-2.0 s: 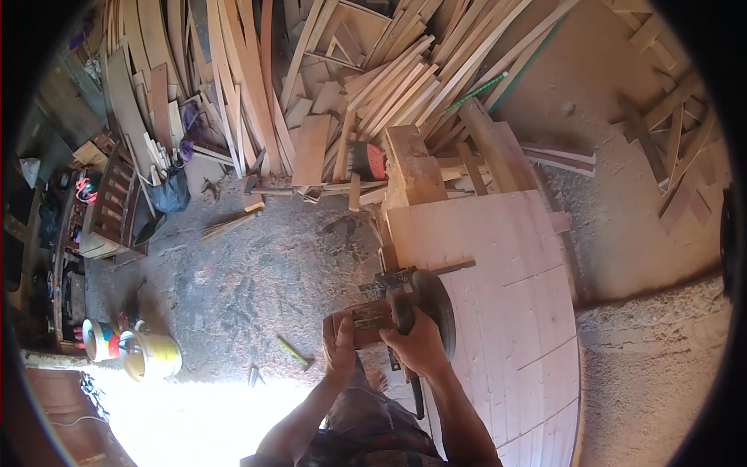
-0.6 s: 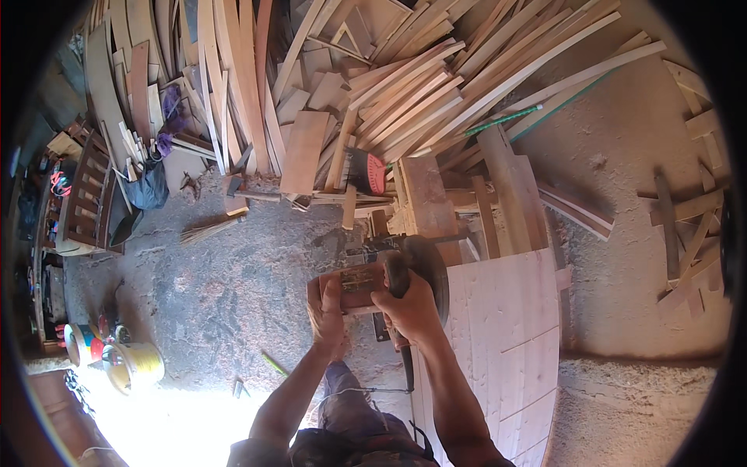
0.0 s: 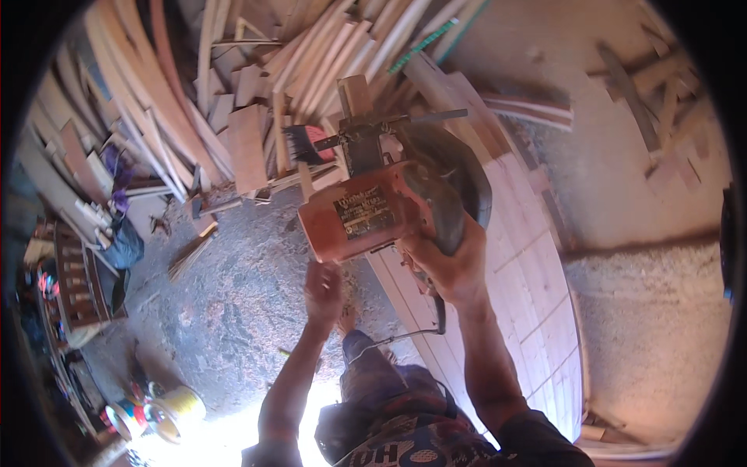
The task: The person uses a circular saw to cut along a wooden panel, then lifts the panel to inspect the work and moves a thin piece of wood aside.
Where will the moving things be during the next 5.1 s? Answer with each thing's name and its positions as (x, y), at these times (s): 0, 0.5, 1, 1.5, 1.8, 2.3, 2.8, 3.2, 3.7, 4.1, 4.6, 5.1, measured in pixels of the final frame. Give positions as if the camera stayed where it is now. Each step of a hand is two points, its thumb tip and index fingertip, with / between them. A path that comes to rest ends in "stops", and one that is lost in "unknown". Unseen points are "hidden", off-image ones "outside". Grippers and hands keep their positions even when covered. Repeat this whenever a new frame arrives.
circular saw: (397, 198) (562, 373) outside outside outside outside outside outside outside outside outside outside
long thin wood strip: (403, 309) (451, 357) (488, 420) (514, 452) (515, 458) (524, 457) (536, 448) (543, 435) (569, 408) (613, 376) hidden hidden
left hand: (338, 273)/(333, 260) (410, 353)/(417, 347) (412, 360)/(429, 359) (476, 382)/(488, 378) (493, 375)/(497, 367) (489, 388)/(486, 376) (496, 388)/(485, 378) (501, 381)/(490, 369) (530, 347)/(525, 338) (602, 330)/(607, 320) unknown
right hand: (409, 239)/(416, 224) (555, 405)/(565, 384) outside outside outside outside outside outside outside outside outside outside

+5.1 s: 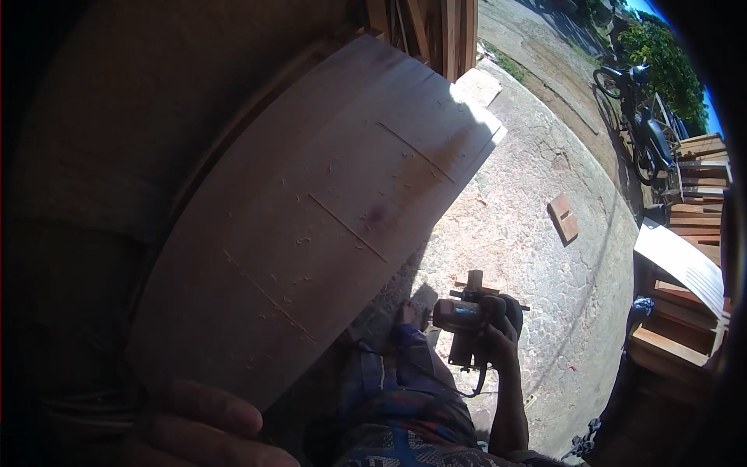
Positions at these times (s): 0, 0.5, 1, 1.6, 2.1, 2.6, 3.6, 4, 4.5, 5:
circular saw: (476, 316) (493, 268) (497, 250) (496, 251) (490, 249) hidden hidden hidden hidden hidden
large grooved wooden panel: (315, 228) (315, 228) (315, 228) (315, 228) (315, 228) (315, 228) (260, 276) (262, 286) (244, 278) (169, 202)
left hand: outside/(266, 457) (326, 253)/(307, 229) (311, 242)/(286, 221) (311, 234)/(288, 212) (314, 230)/(289, 211) (329, 259)/(303, 252) (305, 359)/(309, 343) (306, 367)/(312, 350) (293, 376)/(287, 348) (221, 328)/(213, 297)
right hand: (488, 324)/(487, 309) (492, 261)/(494, 248) (476, 261)/(474, 254) (472, 261)/(472, 259) (455, 269)/(455, 269) (469, 264)/(469, 265) (254, 158)/(245, 146) (233, 157)/(250, 146) (216, 130)/(241, 114) (107, 32)/(150, 8)

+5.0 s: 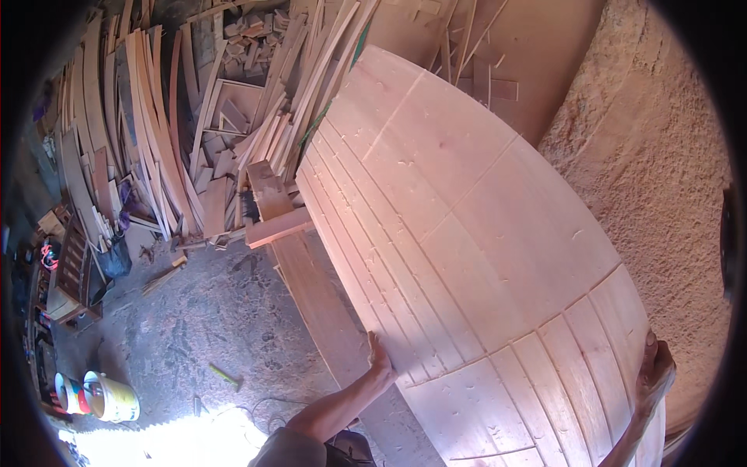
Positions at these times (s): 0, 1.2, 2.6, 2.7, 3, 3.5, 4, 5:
large grooved wooden panel: (484, 286) (473, 293) (341, 359) (341, 358) (343, 364) (360, 352) (377, 391) (415, 398)
left hand: (370, 328)/(398, 325) (405, 310)/(415, 312) (253, 421)/(281, 419) (255, 421)/(282, 419) (257, 422)/(282, 423) (283, 402)/(305, 408) (292, 394)/(267, 369) (428, 458)/(453, 443)
right hand: (654, 334)/(649, 359) (614, 392)/(625, 401) (452, 434)/(472, 422) (458, 424)/(478, 412) (459, 398)/(466, 394) (482, 374)/(487, 385) (464, 442)/(484, 428) outside

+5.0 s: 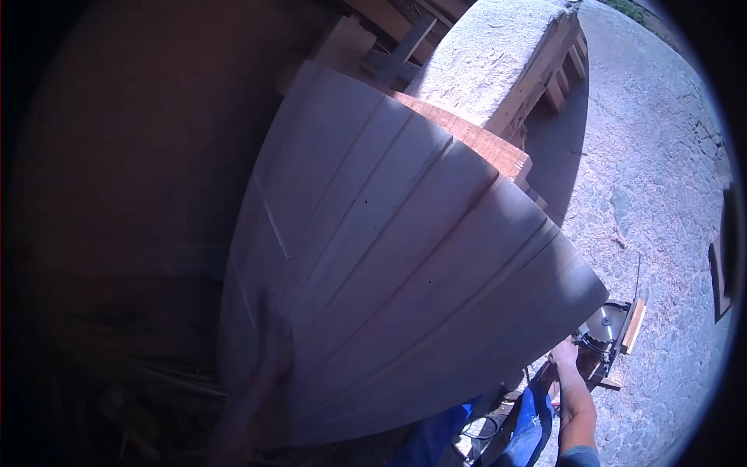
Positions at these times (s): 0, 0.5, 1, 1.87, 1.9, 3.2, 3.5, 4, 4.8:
circular saw: (605, 333) (615, 337) (682, 369) outside hidden (706, 279) (702, 280) (700, 282) (554, 427)
left hand: (288, 320)/(267, 292) (291, 320)/(269, 291) (322, 307)/(296, 281) (344, 389)/(304, 370) (348, 409)/(305, 392) unknown
right hand: (557, 347)/(564, 340) (581, 334)/(591, 319) unknown

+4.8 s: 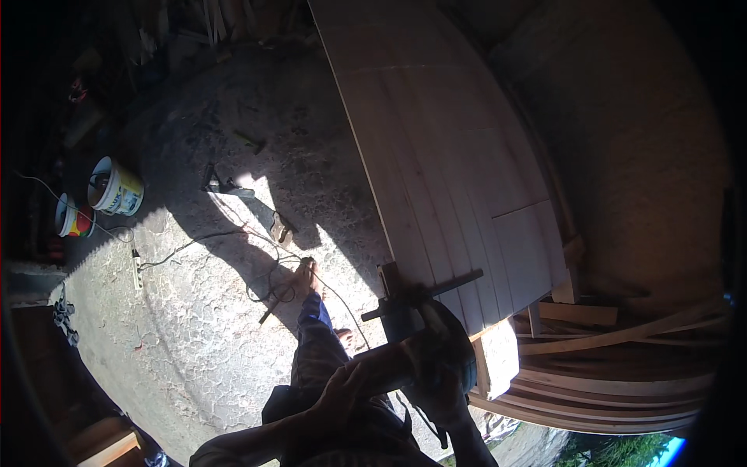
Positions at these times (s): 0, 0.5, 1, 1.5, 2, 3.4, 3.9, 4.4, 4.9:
circular saw: (418, 348) (401, 298) (378, 221) (352, 151) (335, 96) (308, 10) outside outside outside
left hand: (361, 364)/(371, 360) (342, 316)/(350, 319) (320, 241)/(333, 244) (304, 168)/(315, 174) (287, 107)/(300, 116) (277, 18)/(282, 26) (268, 9)/(278, 14) outside/(276, 3) outside
right hand: (402, 387)/(413, 357) (385, 334)/(400, 307) (360, 255)/(376, 233) (337, 163)/(352, 152) (320, 99)/(331, 102) (294, 7)/(307, 15) outside outside outside

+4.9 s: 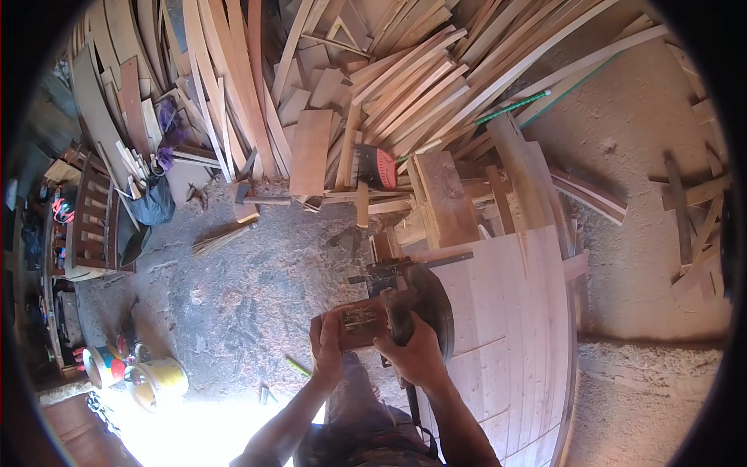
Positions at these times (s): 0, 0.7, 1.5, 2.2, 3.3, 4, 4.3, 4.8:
circular saw: (391, 309) (374, 233) (304, 296) (342, 263) (331, 269) (325, 289) (325, 289) hidden
left hand: (328, 317)/(340, 313) (309, 231)/(323, 229) (320, 395)/(303, 385) (312, 384)/(306, 377) (308, 340)/(302, 335) (328, 375)/(331, 359) (395, 389)/(417, 382) (395, 380)/(410, 379)
right hand: (380, 339)/(391, 325) (360, 241)/(372, 233) (299, 310)/(296, 277) (339, 283)/(334, 278) (323, 307)/(319, 296) (360, 399)/(363, 391) (410, 456)/(408, 453) (423, 463)/(419, 462)

